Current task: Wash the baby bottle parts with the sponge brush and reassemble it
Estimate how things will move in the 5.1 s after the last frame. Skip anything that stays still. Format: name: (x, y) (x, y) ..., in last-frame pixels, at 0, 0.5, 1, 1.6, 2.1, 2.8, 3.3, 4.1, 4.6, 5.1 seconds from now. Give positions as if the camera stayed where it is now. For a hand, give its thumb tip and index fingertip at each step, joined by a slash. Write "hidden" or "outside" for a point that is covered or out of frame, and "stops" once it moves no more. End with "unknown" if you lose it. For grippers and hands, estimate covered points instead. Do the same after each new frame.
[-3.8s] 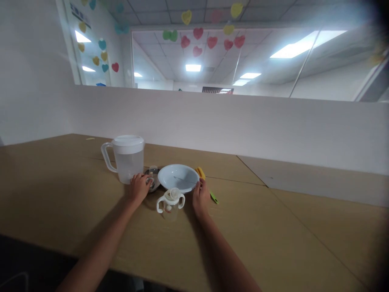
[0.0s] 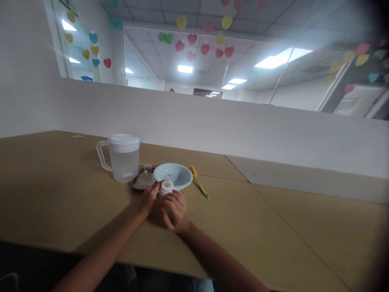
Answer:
left hand: (166, 193)/(166, 182) (166, 192)/(165, 185) (170, 196)/(166, 183) (171, 196)/(167, 184) (171, 196)/(170, 182) (170, 196)/(169, 182) (169, 194)/(167, 183) (173, 199)/(168, 177) (174, 200)/(170, 178) (150, 178)/(149, 177)
right hand: (165, 210)/(161, 204) (169, 206)/(164, 201) (173, 196)/(170, 188) (174, 202)/(168, 193) (167, 213)/(161, 203) (171, 206)/(167, 197) (170, 208)/(166, 200) (171, 193)/(176, 182) stops

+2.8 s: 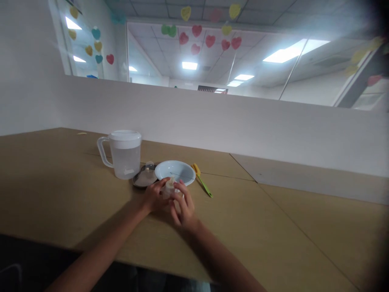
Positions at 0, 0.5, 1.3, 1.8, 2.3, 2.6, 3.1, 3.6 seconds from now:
clear bottle cap: (150, 167) (150, 167) (150, 167) (150, 167) (150, 167) (150, 164) (149, 164) (178, 180)
left hand: (172, 194)/(171, 179) (170, 192)/(168, 181) (174, 198)/(169, 174) (175, 198)/(171, 176) (151, 175)/(151, 175) (150, 169)/(154, 166) (149, 168)/(150, 162) (173, 185)/(178, 175)
right hand: (172, 205)/(167, 195) (171, 207)/(166, 198) (172, 191)/(178, 180) (172, 191)/(179, 181) (171, 190)/(177, 182) (171, 191)/(177, 183) (174, 191)/(178, 181) (177, 191)/(182, 177)

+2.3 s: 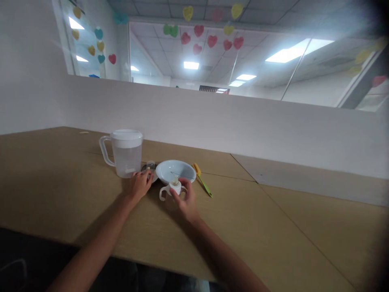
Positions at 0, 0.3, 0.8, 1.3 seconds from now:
clear bottle cap: (151, 166) (151, 163) (151, 164) (179, 179)
left hand: (152, 174)/(151, 174) (151, 168)/(155, 165) (149, 167)/(151, 162) (173, 184)/(178, 174)

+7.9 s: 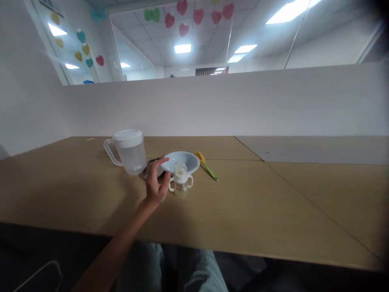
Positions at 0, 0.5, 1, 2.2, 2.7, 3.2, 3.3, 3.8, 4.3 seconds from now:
clear bottle cap: (181, 169) (180, 170) hidden (192, 164) (189, 166) hidden hidden hidden hidden
left hand: (167, 173)/(165, 162) (177, 175)/(173, 163) (184, 183)/(177, 169) (183, 182)/(179, 177) (182, 181)/(178, 176) (181, 181)/(179, 174) (181, 181)/(178, 174) (182, 182)/(178, 176) (182, 182)/(180, 178)

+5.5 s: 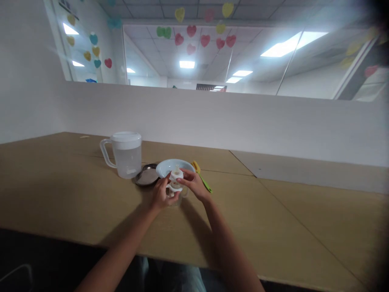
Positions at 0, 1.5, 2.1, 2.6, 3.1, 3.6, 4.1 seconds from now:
white screw collar with nipple: (177, 174) (183, 163) (172, 164) (188, 154) (186, 160) (183, 168) hidden
right hand: (177, 179)/(175, 170) (180, 167)/(181, 162) (171, 164)/(172, 165) (182, 158)/(187, 156) (183, 165)/(185, 158) (185, 173)/(179, 163) (183, 176)/(181, 175)

